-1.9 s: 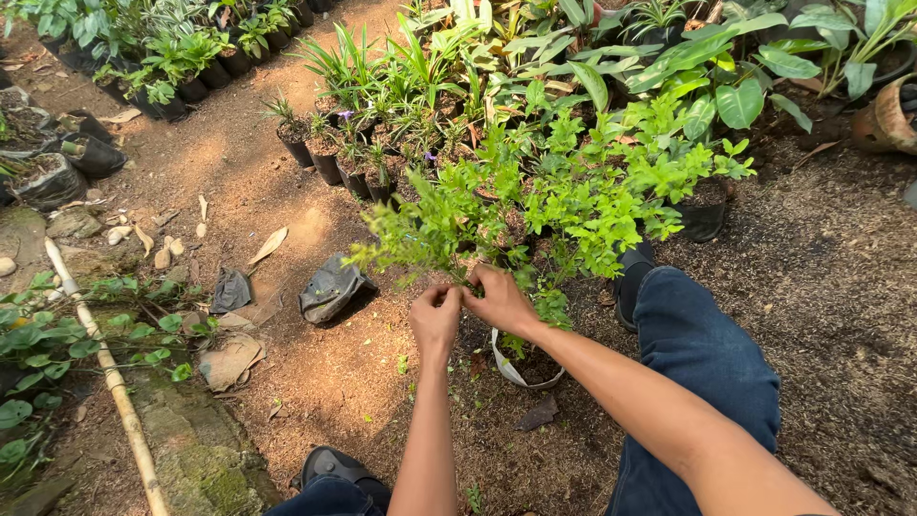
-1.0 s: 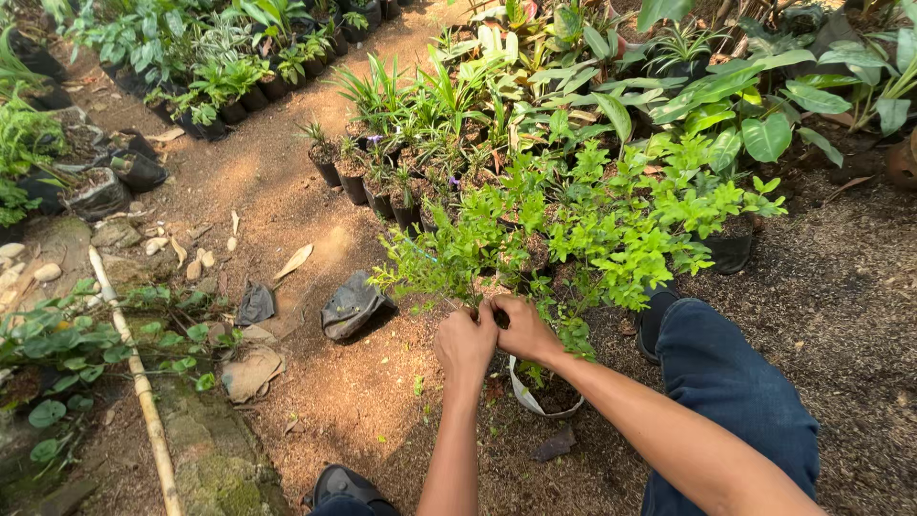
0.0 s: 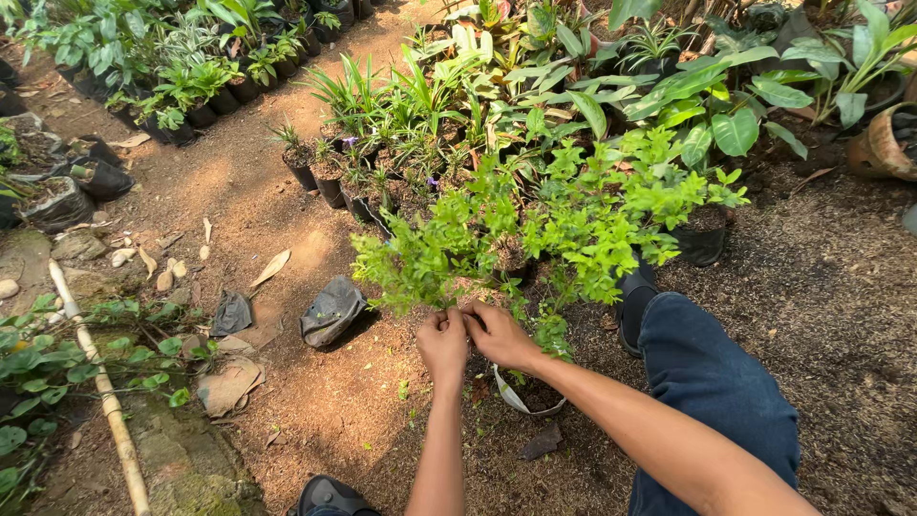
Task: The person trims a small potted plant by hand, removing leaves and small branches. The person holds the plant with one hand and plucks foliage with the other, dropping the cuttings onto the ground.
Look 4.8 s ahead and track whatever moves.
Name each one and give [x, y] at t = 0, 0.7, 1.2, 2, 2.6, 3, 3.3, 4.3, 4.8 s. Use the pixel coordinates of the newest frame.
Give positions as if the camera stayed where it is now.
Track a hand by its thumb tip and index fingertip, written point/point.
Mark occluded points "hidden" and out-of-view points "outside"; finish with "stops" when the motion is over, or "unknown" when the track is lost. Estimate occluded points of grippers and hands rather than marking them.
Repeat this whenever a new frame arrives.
small leafy potted plant: [423, 265] [411, 270] [411, 271] [396, 278] [404, 273] [392, 285] [391, 280] [395, 292] [386, 287]
right hand: [466, 319]/[465, 317] [467, 321]/[459, 321] [464, 316]/[456, 318] [457, 325]/[453, 311] [461, 325]/[452, 304] [454, 321]/[453, 306] [457, 320]/[452, 299] [459, 317]/[447, 276] [456, 308]/[447, 293]

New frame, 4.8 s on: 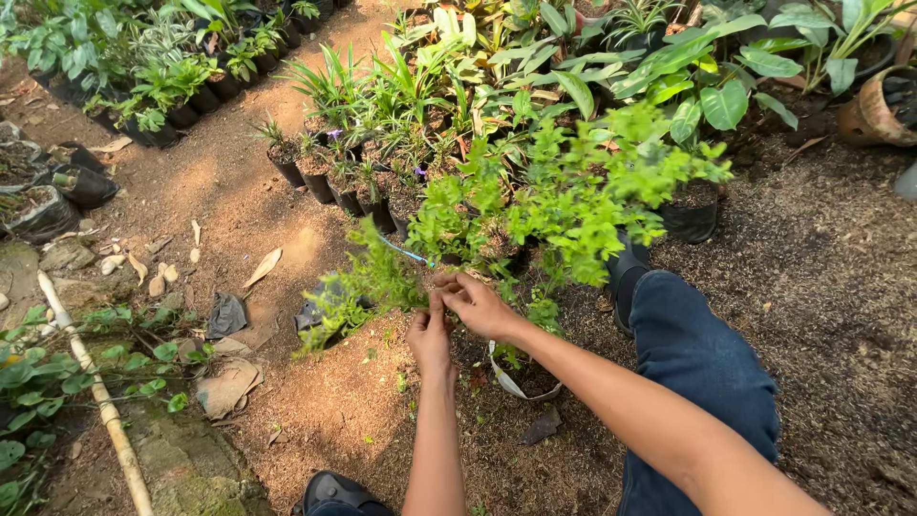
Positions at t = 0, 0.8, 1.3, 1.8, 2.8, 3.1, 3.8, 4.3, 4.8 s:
small leafy potted plant: [378, 281] [388, 282] [378, 279] [389, 270] [406, 254] [404, 256] [397, 257] [404, 261] [404, 263]
thin metal wire: hidden hidden [249, 391] [278, 315] [256, 328] hidden hidden hidden hidden
left hand: [433, 295]/[445, 313] [441, 297]/[451, 306] [429, 303]/[429, 304] [440, 306]/[436, 298] [450, 319]/[444, 302] [416, 310]/[437, 304] [416, 306]/[434, 307] [419, 302]/[438, 298] [425, 299]/[442, 291]
right hand: [450, 298]/[440, 284] [444, 289]/[430, 280] [428, 303]/[419, 298] [433, 305]/[435, 305] [444, 313]/[439, 310] [436, 315]/[438, 317] [445, 310]/[449, 291] [450, 315]/[458, 311] [450, 315]/[457, 312]

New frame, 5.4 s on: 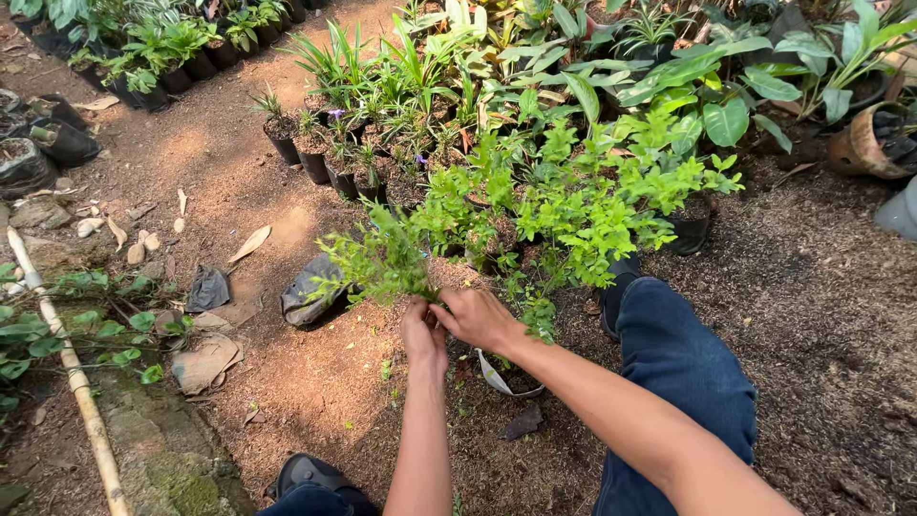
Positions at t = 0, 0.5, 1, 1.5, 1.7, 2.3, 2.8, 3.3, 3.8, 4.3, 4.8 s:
small leafy potted plant: [387, 261] [383, 264] [385, 266] [378, 277] [385, 280] [381, 297] [380, 289] [381, 268] [374, 275] [366, 271] [364, 273]
left hand: [419, 294]/[427, 289] [423, 290]/[427, 286] [429, 292]/[420, 281] [409, 295]/[417, 288] [409, 300]/[417, 292] [415, 293]/[410, 275] [408, 288]/[413, 281] [421, 311]/[435, 309] [437, 304]/[430, 314] [415, 291]/[419, 315] [430, 290]/[417, 290]
right hand: [435, 305]/[444, 306] [436, 306]/[450, 305] [437, 309]/[454, 304] [440, 317]/[455, 314] [438, 324]/[452, 320] [439, 338]/[453, 331] [438, 331]/[445, 322] [432, 313]/[428, 288] [434, 322]/[451, 325] [428, 316]/[439, 314] [437, 313]/[444, 311]

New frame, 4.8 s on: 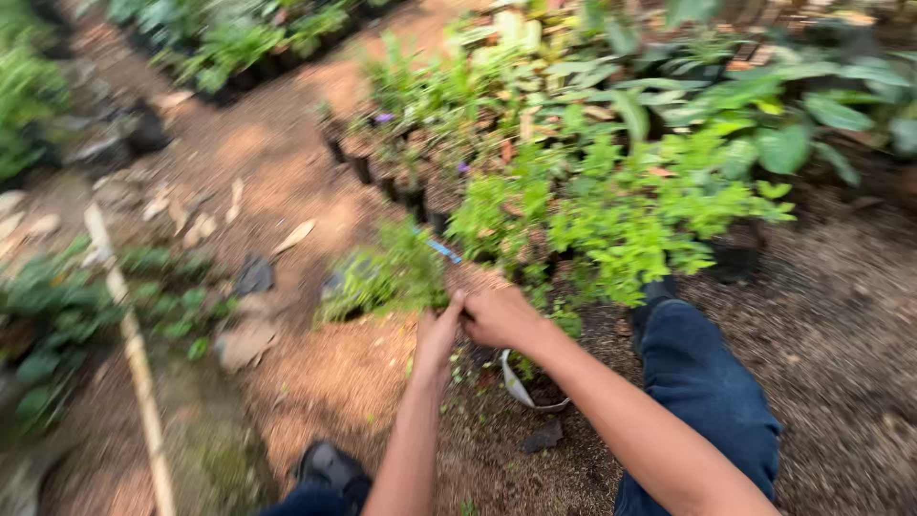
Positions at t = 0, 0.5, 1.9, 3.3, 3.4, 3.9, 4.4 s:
small leafy potted plant: [398, 272] [404, 277] [360, 295] [354, 306] [349, 313] [368, 311] [391, 288]
thin metal wire: hidden hidden [416, 278] [445, 279] [444, 280] [420, 243] [393, 203]
left hand: [460, 295]/[448, 294] [459, 293]/[442, 281] [366, 283]/[398, 309] [361, 290]/[393, 311] [359, 297]/[391, 315] [376, 291]/[398, 297] [430, 300]/[450, 297]
right hand: [465, 319]/[472, 316] [460, 324]/[467, 321] [451, 328]/[445, 339] [447, 333]/[448, 337] [445, 334]/[447, 337] [444, 314]/[452, 316] [450, 305]/[458, 307]

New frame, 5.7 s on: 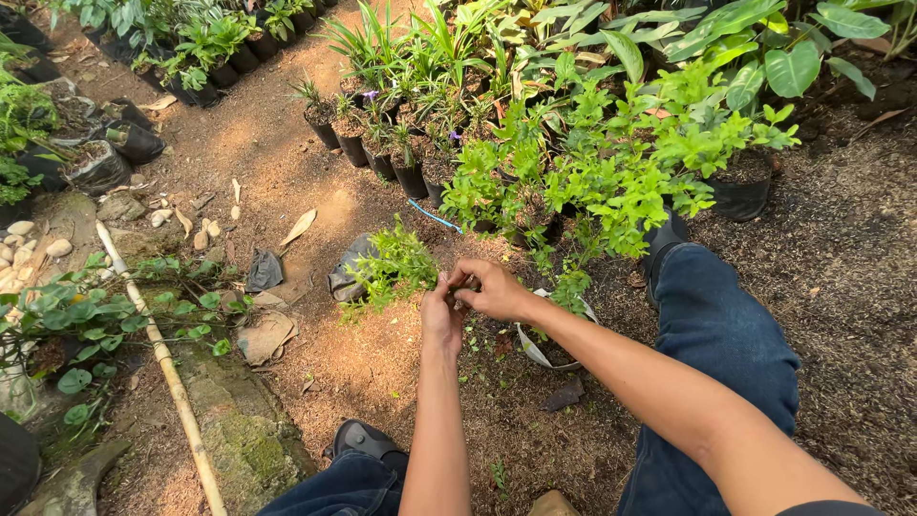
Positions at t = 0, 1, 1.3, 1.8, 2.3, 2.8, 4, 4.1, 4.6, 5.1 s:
small leafy potted plant: [397, 267] [419, 228] [414, 232] [409, 244] [408, 238] [410, 247] [401, 262] stops
thin metal wire: hidden [310, 274] [310, 301] [312, 313] [316, 319] [320, 324] hidden hidden hidden hidden
left hand: [440, 273]/[462, 270] [443, 262]/[455, 259] [439, 267]/[452, 262] [444, 273]/[439, 266] [443, 275]/[443, 270] [443, 281]/[433, 266] [430, 313]/[412, 322] [428, 315]/[418, 317] [400, 304]/[387, 297] [435, 291]/[461, 287]
right hand: [457, 294]/[453, 285] [465, 271]/[463, 264] [463, 273]/[461, 266] [459, 268]/[462, 269] [462, 266]/[464, 270] [453, 277]/[460, 274] [451, 287]/[468, 281] [451, 285]/[468, 279] [454, 285]/[455, 279] [454, 285]/[458, 281]

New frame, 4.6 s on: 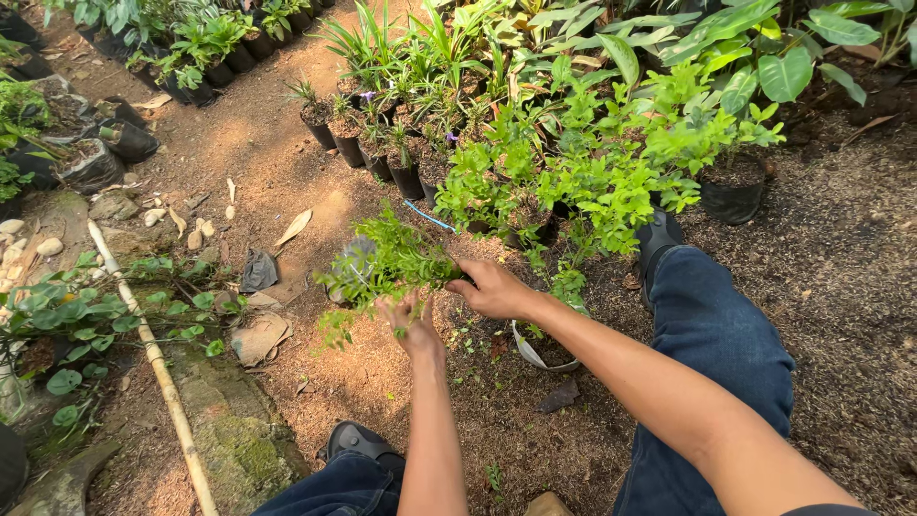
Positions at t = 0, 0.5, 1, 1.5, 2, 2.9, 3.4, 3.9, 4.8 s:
small leafy potted plant: [398, 261] [398, 257] [406, 247] [407, 242] [410, 243] [403, 272] [396, 277] [408, 248] [395, 296]
thin metal wire: hidden hidden hidden hidden hidden hidden [291, 258] [413, 170] [441, 222]
left hand: [395, 305]/[382, 298] [431, 292]/[456, 288] [426, 285]/[418, 287] [439, 260]/[455, 292] [420, 274]/[449, 304] [428, 299]/[433, 287] [390, 308]/[377, 294] [441, 295]/[453, 291] [425, 289]/[447, 287]
right hand: [450, 286]/[451, 280] [449, 286]/[454, 282] [451, 281]/[462, 273] [455, 279]/[472, 272] [461, 278]/[475, 273] [457, 294]/[471, 288] [455, 295]/[463, 283] [459, 280]/[469, 273] [456, 306]/[462, 301]

